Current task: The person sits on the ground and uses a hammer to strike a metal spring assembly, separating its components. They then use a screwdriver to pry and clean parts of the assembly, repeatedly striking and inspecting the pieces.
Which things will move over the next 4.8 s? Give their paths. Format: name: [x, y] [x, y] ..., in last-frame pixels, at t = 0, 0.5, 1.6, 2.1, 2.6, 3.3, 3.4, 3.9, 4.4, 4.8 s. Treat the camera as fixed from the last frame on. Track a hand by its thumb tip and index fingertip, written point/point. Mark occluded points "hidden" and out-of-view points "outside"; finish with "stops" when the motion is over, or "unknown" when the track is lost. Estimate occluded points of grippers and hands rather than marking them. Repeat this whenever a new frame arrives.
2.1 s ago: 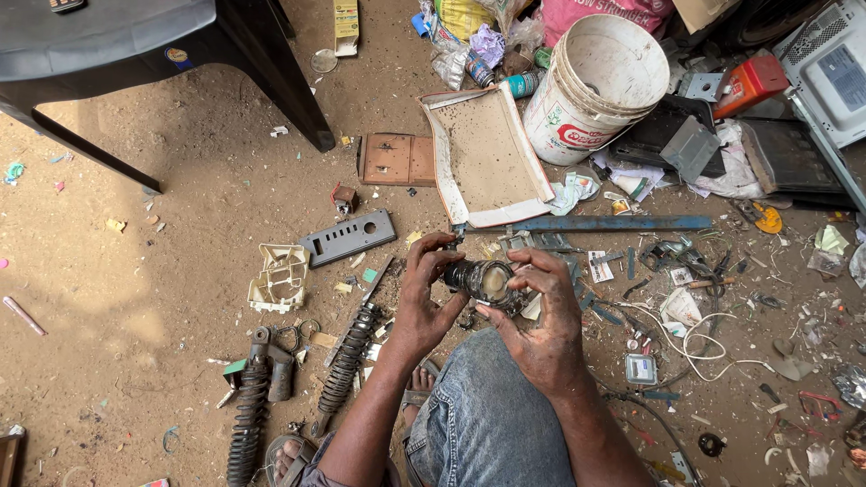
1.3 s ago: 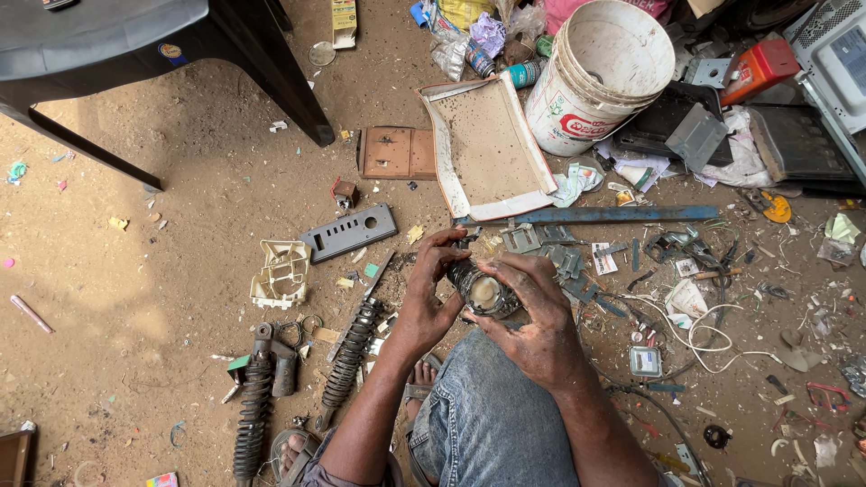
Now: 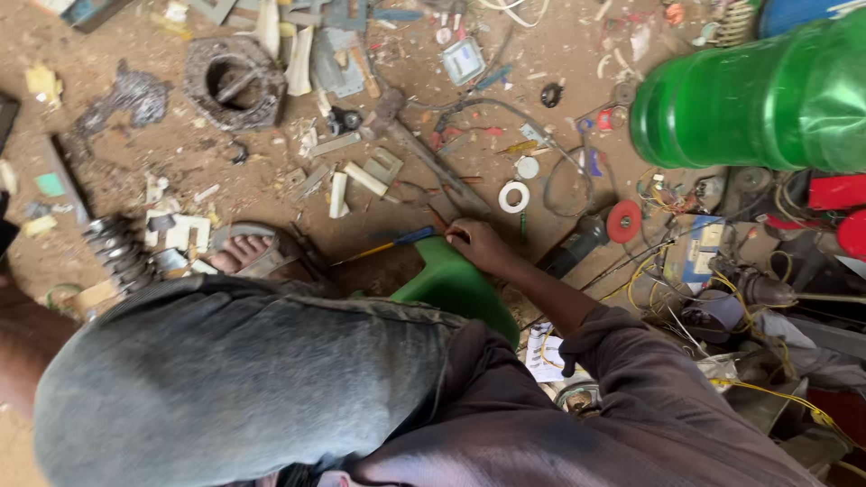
black cylindrical lens assembly: [5, 223] [57, 231] outside [88, 255] [62, 305] [42, 251] [29, 247] [61, 283] [64, 273] [47, 240]
small amber-handled screwdriver: [520, 147] [520, 147] [497, 141] [67, 388] outside outside outside outside outside outside
left hand: outside outside [48, 220]/[10, 226] [97, 213]/[33, 212] [61, 271]/outside [48, 235]/outside [59, 235]/outside [44, 248]/outside [49, 244]/outside [42, 234]/outside
right hand: [448, 239]/[449, 236] [524, 238]/[540, 234] [489, 147]/[491, 118] [261, 248]/[172, 241] [243, 297]/[133, 314] [184, 310]/[96, 282] [166, 302]/[84, 270] [171, 336]/[93, 328] [196, 311]/[141, 282] [191, 311]/[118, 281]

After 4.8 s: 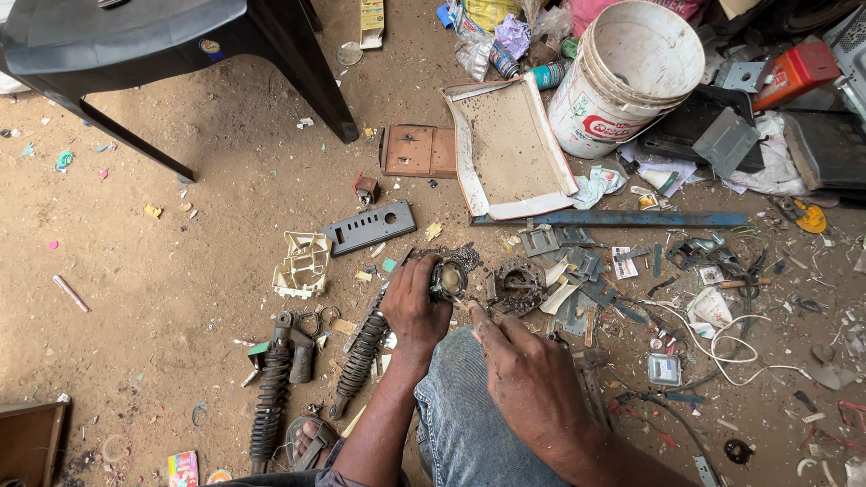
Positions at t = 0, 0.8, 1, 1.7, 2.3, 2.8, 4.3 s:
black cylindrical lens assembly: [447, 279] [441, 264] [448, 265] [404, 265] [402, 284] [397, 288] [430, 295]
small amber-handled screwdriver: [464, 303] [493, 299] [483, 285] [622, 432] outside outside [536, 341]
left hand: [442, 276]/[435, 256] [451, 277]/[427, 248] [455, 285]/[437, 250] [425, 287]/[388, 245] [408, 304]/[391, 290] [408, 304]/[386, 280] [461, 310]/[435, 270]
right hand: [484, 344]/[475, 308] [475, 309]/[475, 291] [458, 307]/[464, 281] [608, 431]/[610, 432] outside outside [544, 361]/[539, 332]

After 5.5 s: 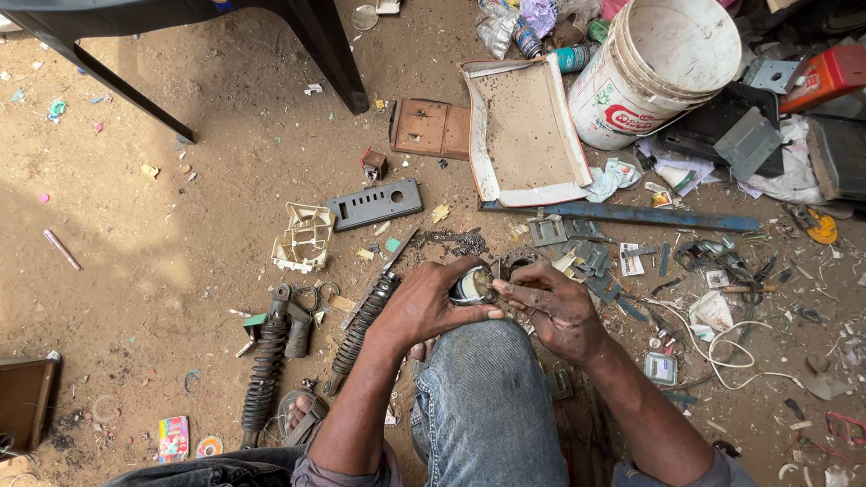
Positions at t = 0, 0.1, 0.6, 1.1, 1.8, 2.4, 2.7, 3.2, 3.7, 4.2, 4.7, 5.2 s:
black cylindrical lens assembly: [472, 285] [471, 287] [475, 287] [476, 285] [470, 280] [466, 275] [470, 274] [471, 275] [475, 276] [448, 256] [450, 257] [449, 248]
small amber-handled screwdriver: [498, 292] [493, 292] [501, 287] [500, 283] [494, 282] [492, 278] [496, 278] [500, 276] [513, 278] [497, 291] [488, 279] [482, 259]
left hand: [499, 324]/[478, 263] [502, 323]/[480, 264] [506, 325]/[484, 266] [506, 322]/[477, 265] [501, 310]/[464, 271] [500, 303]/[456, 272] [501, 302]/[464, 259] [500, 306]/[474, 253] [499, 304]/[477, 253] [476, 262]/[448, 236] [470, 266]/[444, 232] [467, 261]/[438, 223]
right hand: [517, 303]/[496, 284] [505, 306]/[491, 286] [537, 300]/[505, 283] [514, 300]/[502, 277] [506, 296]/[498, 275] [503, 291]/[495, 272] [505, 289]/[497, 270] [509, 285]/[502, 269] [515, 284]/[508, 268] [510, 306]/[496, 284] [491, 300]/[485, 275] [491, 282]/[484, 257]

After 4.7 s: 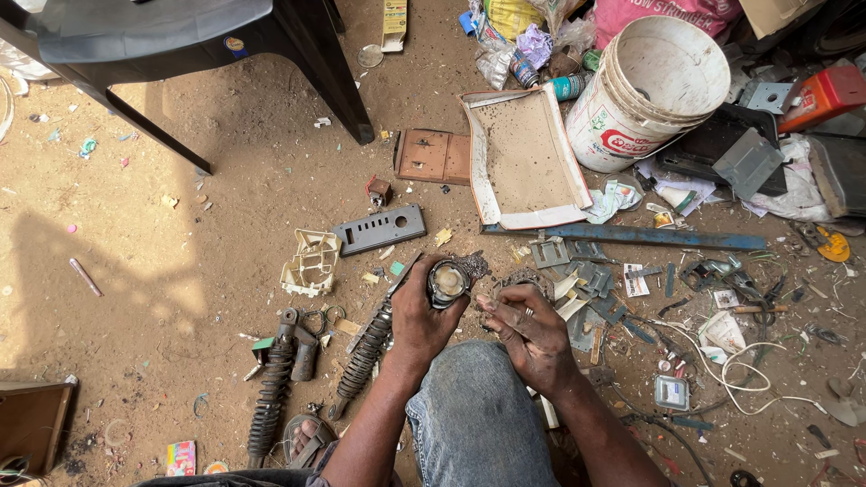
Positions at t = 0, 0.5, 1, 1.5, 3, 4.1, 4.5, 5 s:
black cylindrical lens assembly: [448, 281] [448, 274] [447, 273] [454, 279] [477, 302] stops
small amber-handled screwdriver: [484, 303] [479, 284] [491, 296] [483, 294] [499, 300] [543, 300] [542, 304] [521, 319]
thin black ring: hidden [450, 264] [448, 264] hidden hidden hidden [521, 298] [555, 199]
left hand: [468, 291]/[442, 257] [465, 285]/[437, 250] [463, 282]/[435, 250] [472, 292]/[450, 258] [467, 303]/[472, 275] [488, 322]/[487, 285] [486, 323]/[483, 284] [491, 332]/[487, 289]
right hand: [488, 324]/[481, 299] [488, 306]/[480, 282] [484, 301]/[480, 284] [490, 308]/[484, 292] [529, 324]/[506, 299] [524, 316]/[517, 303] [534, 310]/[528, 301] [500, 323]/[502, 306]

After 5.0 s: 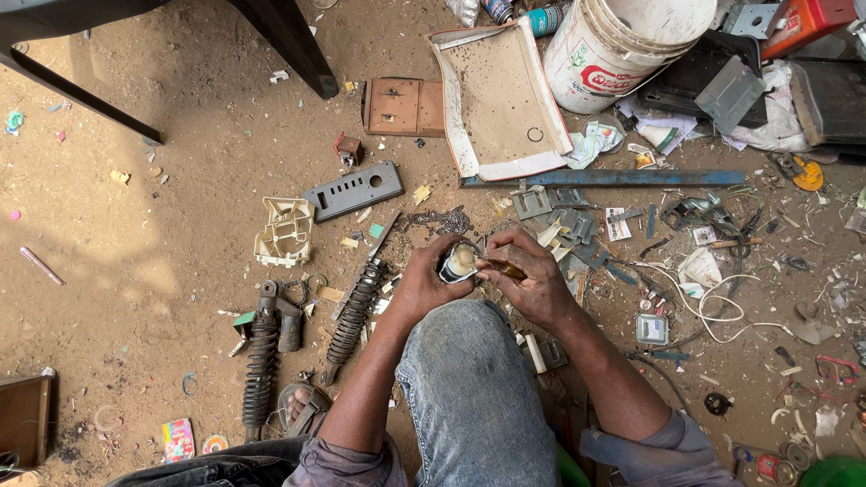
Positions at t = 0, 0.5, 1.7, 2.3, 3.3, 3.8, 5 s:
black cylindrical lens assembly: [459, 261] [459, 262] [444, 248] [458, 261] [393, 234] [404, 226] [298, 264]
small amber-handled screwdriver: [503, 268] [512, 264] [489, 278] [498, 256] hidden hidden hidden
orange-handled pliers: hidden hidden hidden hidden hidden [596, 345] [390, 254]
left hand: [474, 284]/[467, 241] [474, 282]/[460, 237] [465, 262]/[436, 223] [474, 281]/[457, 234] [412, 246]/[379, 210] [427, 240]/[403, 202] [301, 291]/[300, 232]
right hand: [483, 275]/[483, 257] [489, 269]/[485, 250] [477, 277]/[472, 258] [466, 263]/[470, 248] [558, 422]/[568, 421] [595, 359]/[590, 350] [434, 283]/[390, 259]

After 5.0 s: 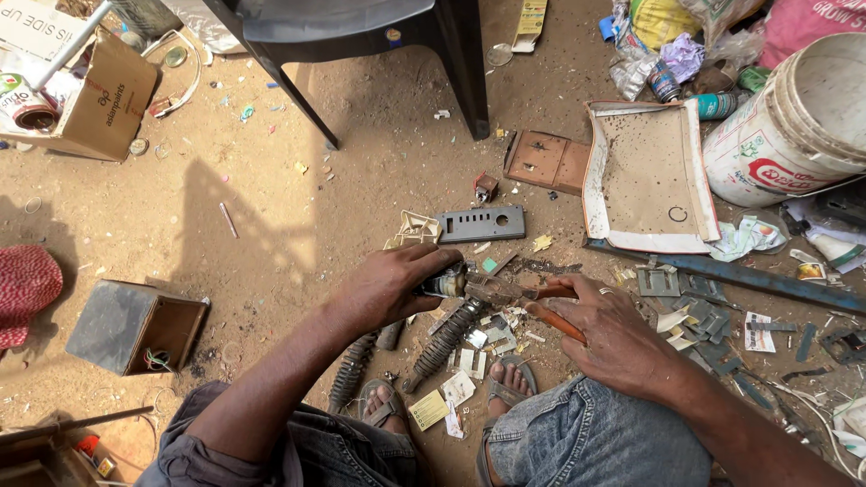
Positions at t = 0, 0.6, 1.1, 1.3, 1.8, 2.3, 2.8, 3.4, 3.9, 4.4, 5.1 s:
black cylindrical lens assembly: [444, 281] [454, 295] [458, 295] [468, 302] [454, 276] [460, 281] [470, 289] [469, 292] [457, 293] [454, 270] [458, 271]
orange-handled pliers: [528, 298] [527, 317] [528, 316] [541, 297] [564, 278] [538, 280] [536, 298] [531, 306] [523, 298] [552, 277] [533, 279]
left hand: [438, 306]/[456, 252] [445, 313]/[465, 267] [447, 306]/[465, 269] [457, 310]/[474, 275] [458, 308]/[461, 248] [460, 311]/[464, 252] [439, 291]/[467, 263] [455, 305]/[466, 267] [450, 318]/[464, 268] [459, 296]/[462, 243] [459, 293]/[451, 244]
right hand: [567, 342]/[526, 303] [551, 355]/[527, 317] [563, 357]/[550, 322] [563, 333]/[554, 306] [573, 312]/[572, 298] [567, 318]/[557, 288] [561, 337]/[552, 304] [580, 339]/[562, 280] [559, 316]/[552, 291] [565, 306]/[564, 283] [563, 318]/[563, 289]

